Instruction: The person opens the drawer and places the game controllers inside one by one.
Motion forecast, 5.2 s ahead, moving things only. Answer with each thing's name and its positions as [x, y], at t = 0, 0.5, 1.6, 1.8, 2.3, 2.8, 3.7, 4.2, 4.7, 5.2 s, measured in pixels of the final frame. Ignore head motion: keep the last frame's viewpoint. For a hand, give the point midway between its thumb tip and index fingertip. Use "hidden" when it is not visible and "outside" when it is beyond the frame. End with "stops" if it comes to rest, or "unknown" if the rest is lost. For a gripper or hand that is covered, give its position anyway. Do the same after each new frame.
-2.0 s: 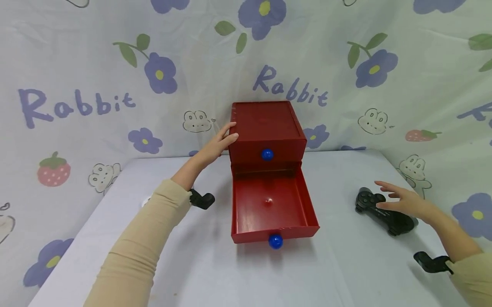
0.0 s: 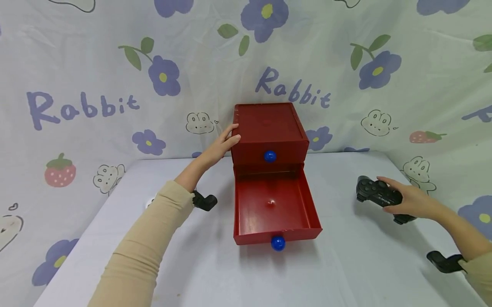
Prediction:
black game controller: [386, 198] [380, 186] [352, 174] [345, 175] [328, 177] [311, 179] [282, 188] [271, 194] [271, 200] [270, 199]
right hand: [375, 193] [370, 182] [339, 170] [331, 172] [314, 174] [298, 175] [268, 188] [258, 195] [257, 200] [257, 200]

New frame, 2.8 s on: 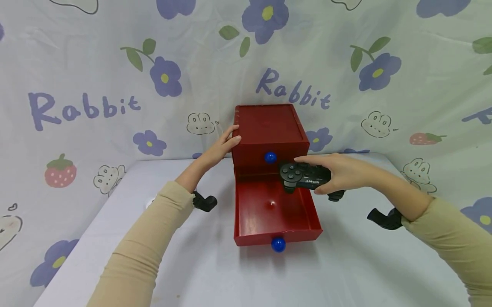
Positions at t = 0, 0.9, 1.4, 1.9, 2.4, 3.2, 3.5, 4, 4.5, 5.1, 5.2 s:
black game controller: [311, 180] [282, 188] [272, 195] [271, 200] [270, 199] [269, 195] stops
right hand: [298, 176] [269, 189] [258, 196] [258, 201] [257, 201] [288, 199] [290, 230] [269, 256] [266, 252] [262, 236] [261, 230]

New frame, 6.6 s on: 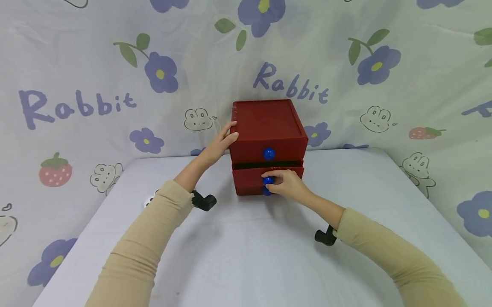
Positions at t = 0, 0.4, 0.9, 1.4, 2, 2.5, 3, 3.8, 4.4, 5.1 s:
left hand: [228, 126] [228, 126] [228, 126] [227, 126] [227, 126] [227, 126] [227, 126] [222, 128] [222, 175] [252, 196]
right hand: [256, 184] [256, 178] [256, 176] [257, 177] [270, 161] [281, 121] [278, 124] unknown

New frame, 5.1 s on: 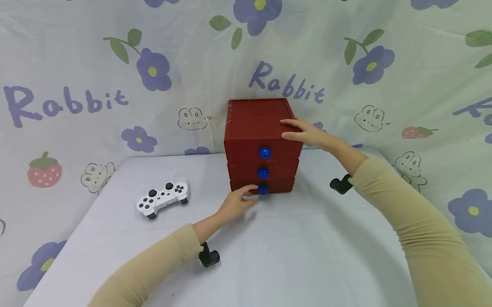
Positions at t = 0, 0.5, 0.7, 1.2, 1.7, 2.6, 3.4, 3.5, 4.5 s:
red drawer with blue knob: [263, 186] [263, 186] [263, 186] [262, 186] [262, 189] [263, 195] [265, 201] [265, 201] [267, 210]
left hand: [248, 196] [257, 192] [259, 192] [259, 192] [259, 198] [260, 211] [261, 220] [261, 221] [267, 242]

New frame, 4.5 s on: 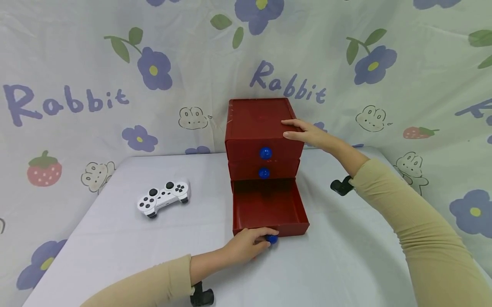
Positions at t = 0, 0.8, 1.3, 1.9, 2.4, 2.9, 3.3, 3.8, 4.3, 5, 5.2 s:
white game controller: [164, 198] [164, 198] [164, 198] [164, 198] [164, 198] [164, 197] [164, 197] [165, 196] [170, 190] [183, 184] [189, 186]
left hand: [268, 242] [269, 247] [261, 240] [203, 189] [166, 185] [155, 194] [154, 199] [156, 198] [160, 192] [171, 187] [177, 189]

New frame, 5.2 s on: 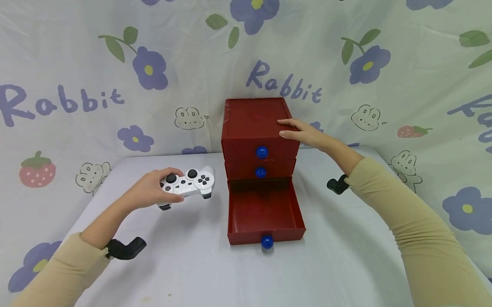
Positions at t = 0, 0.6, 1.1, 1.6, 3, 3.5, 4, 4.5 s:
white game controller: [185, 186] [211, 195] [230, 199] [249, 202] [264, 207] stops
left hand: [174, 189] [200, 200] [219, 203] [238, 206] [256, 212] [256, 211] [254, 202] [264, 234]

